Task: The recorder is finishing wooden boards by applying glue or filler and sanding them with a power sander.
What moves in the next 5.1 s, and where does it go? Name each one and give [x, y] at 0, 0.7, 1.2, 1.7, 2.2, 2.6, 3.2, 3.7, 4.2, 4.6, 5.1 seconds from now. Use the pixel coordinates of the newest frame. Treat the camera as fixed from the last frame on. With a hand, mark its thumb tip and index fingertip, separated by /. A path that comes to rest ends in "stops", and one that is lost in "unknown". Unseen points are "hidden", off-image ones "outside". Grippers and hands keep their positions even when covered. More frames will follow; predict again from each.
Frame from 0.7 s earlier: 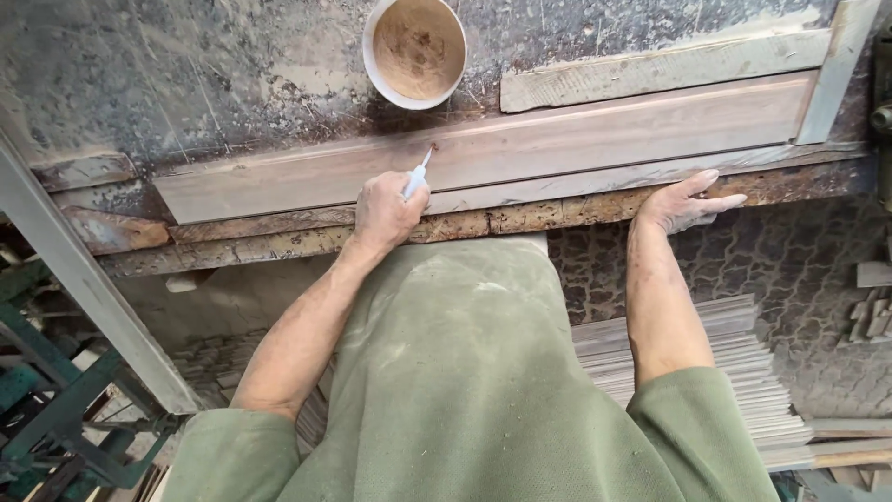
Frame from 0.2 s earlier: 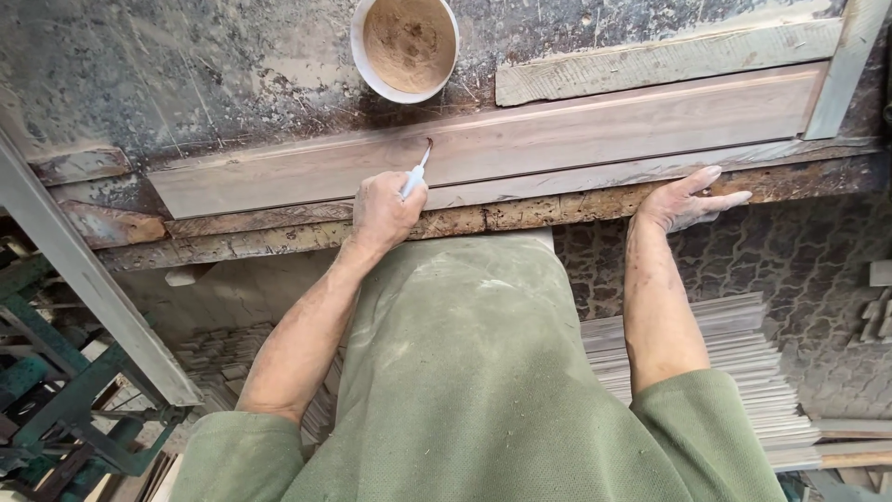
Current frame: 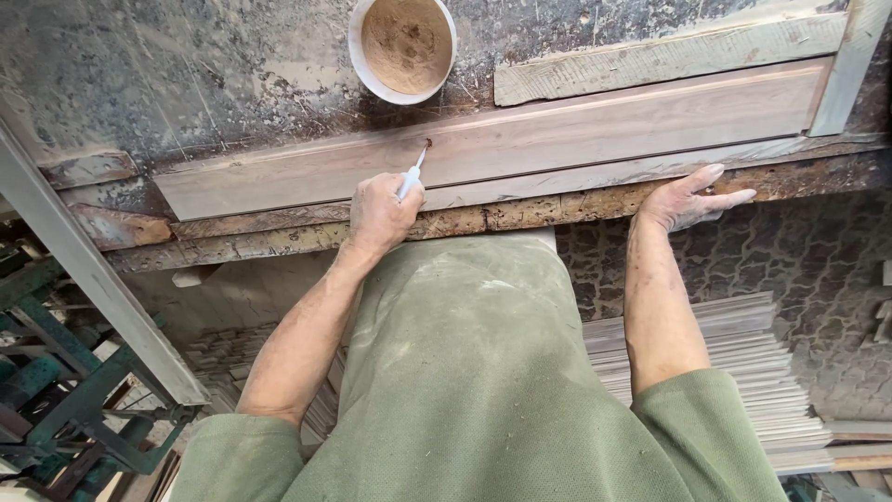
small white glue bottle: [408, 183] [428, 181] [474, 172] [462, 176] [367, 227] [323, 237] [299, 227] [311, 223] [375, 190] [406, 174] [407, 177]
left hand: [416, 186]/[406, 209] [435, 184]/[423, 200] [477, 175]/[463, 187] [472, 187]/[456, 184] [380, 236]/[373, 217] [334, 241]/[332, 230] [320, 232]/[309, 227] [333, 228]/[321, 222] [384, 200]/[373, 199] [414, 181]/[404, 191] [412, 185]/[403, 196]
right hand: [718, 169]/[754, 190] [716, 170]/[753, 190] [717, 172]/[754, 192] [705, 160]/[761, 186] [399, 48]/[407, 49] [403, 77]/[414, 101] [366, 213]/[367, 158] [555, 136]/[613, 116] [439, 181]/[450, 156] [643, 129]/[702, 130] [638, 131]/[698, 131]

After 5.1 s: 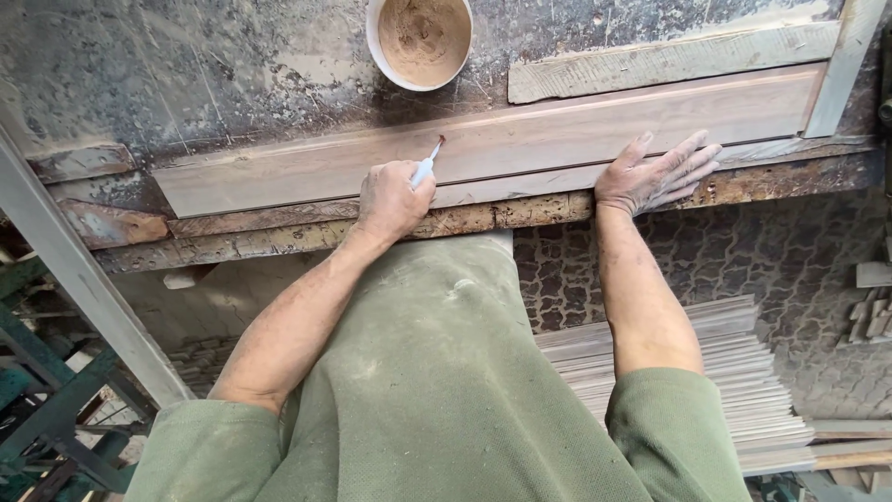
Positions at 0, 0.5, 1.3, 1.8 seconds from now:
small white glue bottle: [422, 172] [472, 169] [485, 163] [390, 146]
left hand: [429, 179]/[418, 191] [478, 174]/[467, 180] [494, 177]/[472, 175] [414, 163]/[397, 134]

